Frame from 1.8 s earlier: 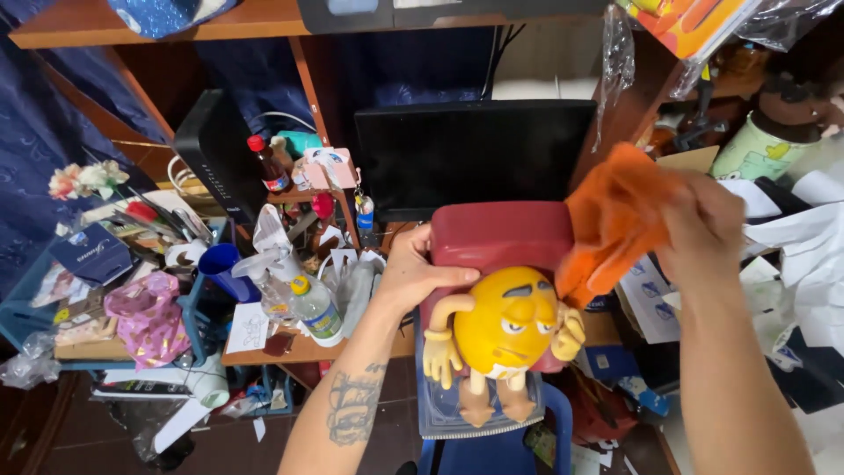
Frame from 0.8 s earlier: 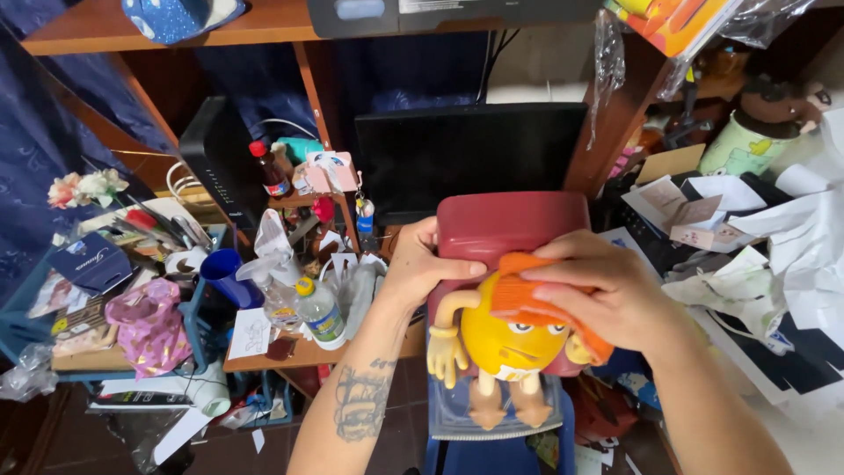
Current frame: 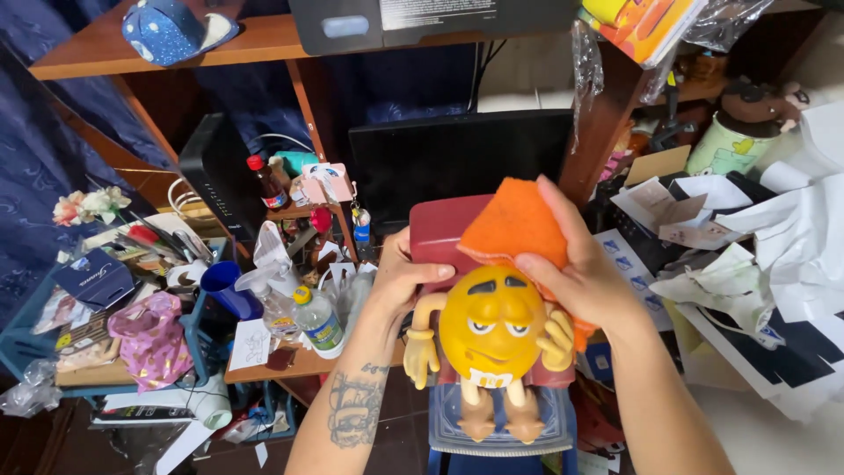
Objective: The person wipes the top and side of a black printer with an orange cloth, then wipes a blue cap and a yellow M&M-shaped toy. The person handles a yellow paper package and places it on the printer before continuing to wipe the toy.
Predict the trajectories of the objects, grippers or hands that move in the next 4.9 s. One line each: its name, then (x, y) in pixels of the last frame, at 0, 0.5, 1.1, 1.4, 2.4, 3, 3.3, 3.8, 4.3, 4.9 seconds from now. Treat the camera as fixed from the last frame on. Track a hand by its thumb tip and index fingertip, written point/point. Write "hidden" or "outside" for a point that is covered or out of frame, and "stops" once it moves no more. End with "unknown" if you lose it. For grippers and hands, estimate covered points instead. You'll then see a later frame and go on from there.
yellow M&M toy in a red armchair: (491, 317) (500, 328) (490, 304) (497, 311) (486, 302) (487, 296) (486, 291) (480, 273) (481, 275) (482, 282)
orange cloth: (520, 234) (552, 248) (566, 285) (581, 304) (562, 312) (561, 301) (559, 295) (579, 288) (557, 264) (551, 306)
left hand: (460, 270)/(452, 225) (477, 278)/(468, 231) (465, 270)/(450, 220) (477, 274)/(464, 228) (464, 264)/(451, 220) (463, 259)/(449, 216) (463, 252)/(446, 211) (458, 234)/(434, 197) (457, 234)/(434, 204) (461, 251)/(441, 213)
right hand: (521, 261)/(534, 191) (549, 204)/(548, 205) (548, 271)/(545, 222) (567, 243)/(555, 274) (560, 354)/(530, 293) (543, 377)/(535, 284) (539, 361)/(539, 275) (586, 287)/(599, 254) (535, 272)/(555, 259) (545, 318)/(541, 265)

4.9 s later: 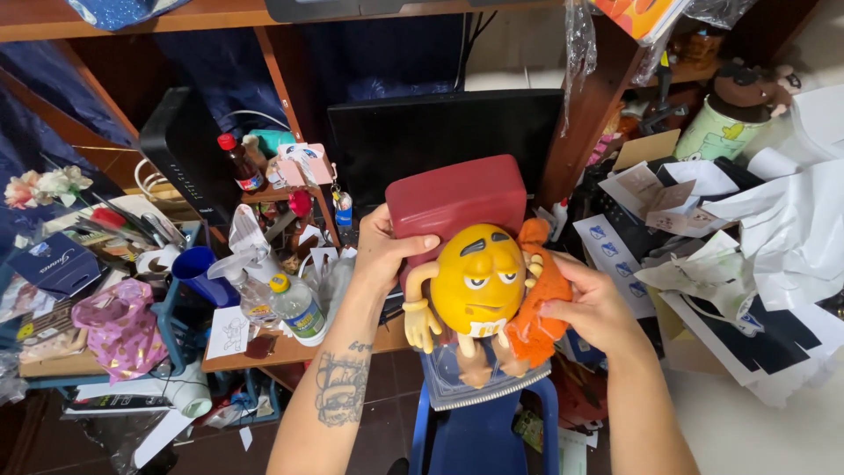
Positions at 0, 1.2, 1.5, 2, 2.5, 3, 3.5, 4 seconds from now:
yellow M&M toy in a red armchair: (470, 277) (477, 260) (483, 265) (476, 262) (484, 264) (476, 254) (473, 236) (469, 235)
orange cloth: (541, 301) (559, 281) (556, 287) (567, 296) (556, 291) (567, 233) (517, 272) (502, 286)
left hand: (448, 244)/(427, 203) (455, 220)/(428, 197) (457, 225)/(432, 203) (450, 216)/(423, 193) (463, 219)/(433, 194) (469, 216)/(437, 195) (460, 213)/(435, 198) (451, 213)/(429, 200)
right hand: (534, 312)/(532, 258) (549, 279)/(556, 257) (549, 276)/(555, 237) (573, 283)/(561, 276) (557, 280)/(548, 287) (513, 275)/(513, 233) (463, 311)/(476, 256) (455, 319)/(466, 287)

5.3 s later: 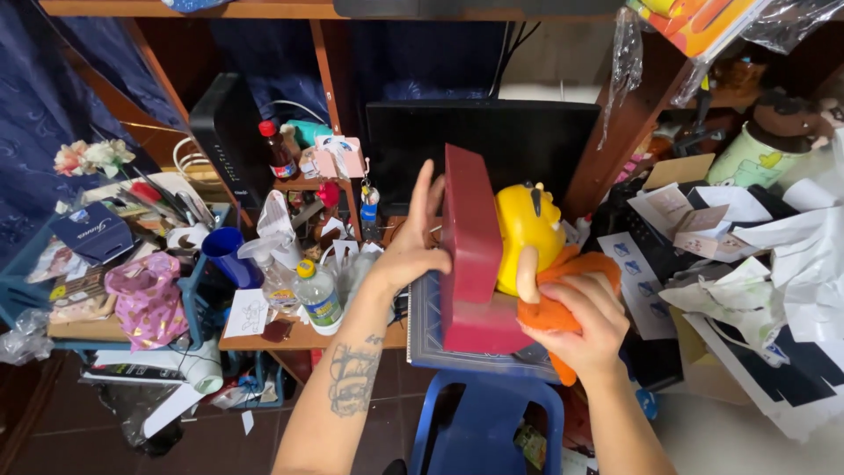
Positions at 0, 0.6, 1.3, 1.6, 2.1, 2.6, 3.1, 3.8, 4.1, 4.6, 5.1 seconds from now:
yellow M&M toy in a red armchair: (498, 264) (497, 247) (505, 218) (509, 213) (510, 212) (494, 216) (514, 211) (508, 203) (509, 211) (511, 214) (521, 214)
orange cloth: (567, 297) (564, 277) (525, 270) (541, 264) (552, 269) (560, 219) (533, 258) (526, 256) (528, 268) (537, 269) (575, 287)
left hand: (465, 277)/(428, 162) (437, 268)/(456, 285) (453, 281)/(458, 277) (473, 278)/(478, 272) (476, 280)/(476, 275) (470, 283)/(470, 278) (478, 288)/(475, 276) (470, 286)/(467, 265) (470, 279)/(462, 259) (474, 279)/(469, 271) (479, 274)/(474, 266)
right hand: (520, 298)/(543, 289) (513, 262)/(528, 278) (475, 294)/(489, 265) (493, 279)/(503, 244) (520, 291)/(515, 264) (568, 219)/(581, 176) (510, 262)/(564, 224) (501, 276)/(568, 191) (503, 274)/(555, 210) (550, 278)/(535, 233) (568, 293)/(555, 276)

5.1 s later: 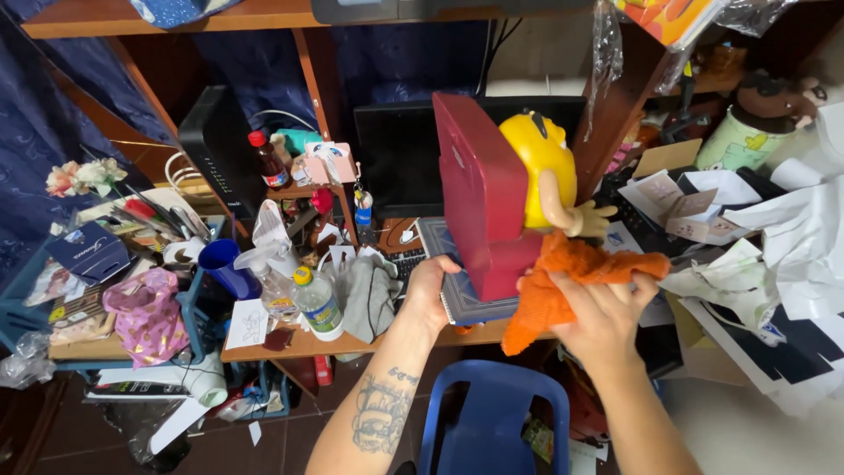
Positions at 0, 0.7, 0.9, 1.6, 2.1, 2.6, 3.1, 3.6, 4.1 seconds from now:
yellow M&M toy in a red armchair: (506, 211) (497, 214) (499, 215) (512, 216) (506, 220) (497, 217) (497, 217) (488, 216) (489, 211)
orange cloth: (561, 280) (549, 272) (526, 273) (535, 287) (538, 297) (574, 232) (561, 249) (560, 261) (549, 273)
left hand: (468, 273)/(464, 265) (465, 280)/(456, 259) (467, 282)/(459, 262) (477, 287)/(469, 270) (468, 283)/(465, 274) (459, 274)/(461, 271) (462, 277)/(456, 257) stops
right hand: (554, 287)/(541, 270) (522, 276)/(526, 275) (516, 277)/(526, 276) (540, 257)/(544, 267) (554, 280)/(543, 273) (563, 253)/(574, 177) (565, 260)/(575, 190) (534, 290)/(530, 225) (578, 262)/(564, 250)

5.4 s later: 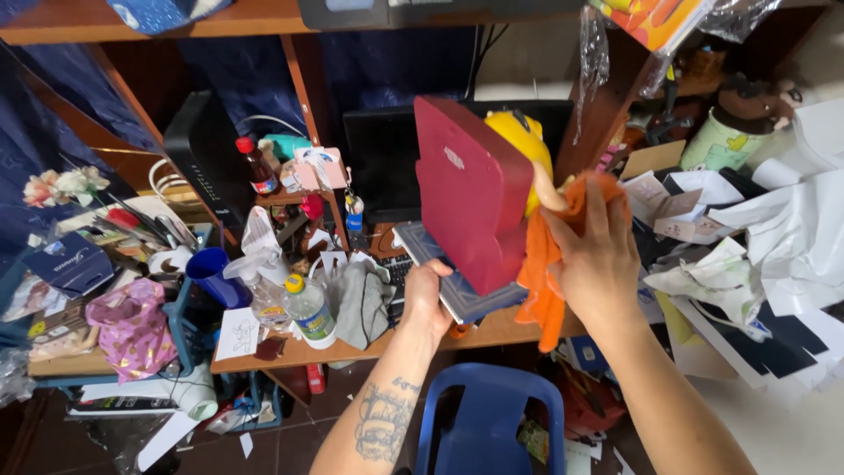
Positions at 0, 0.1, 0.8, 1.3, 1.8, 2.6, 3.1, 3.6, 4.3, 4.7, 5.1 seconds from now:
yellow M&M toy in a red armchair: (480, 211) (480, 208) (507, 222) (501, 221) (513, 224) (505, 232) (512, 230) (508, 231) (500, 226) (494, 230) (503, 230)
orange cloth: (549, 253) (547, 251) (598, 268) (623, 258) (567, 291) (582, 280) (575, 285) (570, 295) (595, 293) (610, 285) (575, 304)
left hand: (455, 274)/(445, 255) (454, 275)/(444, 255) (465, 284)/(458, 262) (470, 284)/(464, 265) (468, 284)/(458, 259) (469, 288)/(459, 261) (473, 291)/(463, 268) (469, 292)/(460, 265) (466, 291)/(458, 267) stops
right hand: (559, 249)/(546, 203) (562, 242)/(548, 205) (584, 220)/(599, 181) (592, 223)/(613, 193) (563, 239)/(583, 221) (583, 234)/(603, 214) (555, 248)/(571, 230) (569, 258)/(583, 244) (624, 254)/(626, 267) (603, 255)/(613, 251) (587, 259)/(605, 239)

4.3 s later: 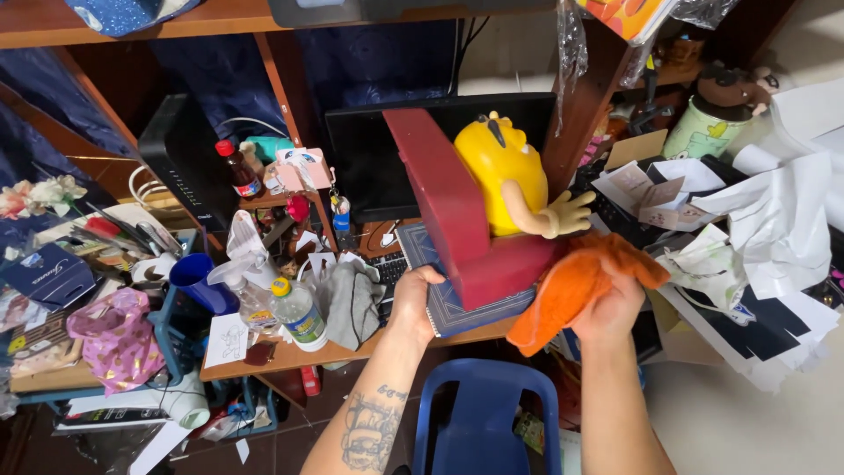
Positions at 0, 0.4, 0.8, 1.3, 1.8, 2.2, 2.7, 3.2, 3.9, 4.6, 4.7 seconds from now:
yellow M&M toy in a red armchair: (481, 222) (476, 225) (484, 225) (476, 223) (492, 225) (501, 230) (497, 229) (489, 222) (497, 195) (530, 193) (535, 199)
orange cloth: (576, 284) (590, 275) (557, 296) (541, 286) (531, 301) (531, 322) (547, 298) (566, 268) (542, 267) (589, 215) (600, 216)
left hand: (450, 288)/(441, 264) (446, 288)/(436, 264) (444, 289)/(436, 263) (446, 284)/(435, 260) (458, 279)/(443, 250) (456, 276)/(443, 250) (463, 282)/(448, 258) (462, 282)/(448, 257) (469, 265)/(449, 240) (449, 249)/(440, 234) (407, 246)/(418, 228)
right hand: (602, 244)/(605, 257) (582, 246)/(592, 241) (567, 251)/(584, 229) (533, 263)/(551, 224) (548, 230)/(565, 210) (612, 223)/(608, 216) (561, 230)/(594, 212) (577, 228)/(600, 210) (504, 250)/(547, 216) (586, 192)/(641, 167) (601, 196)/(642, 163)

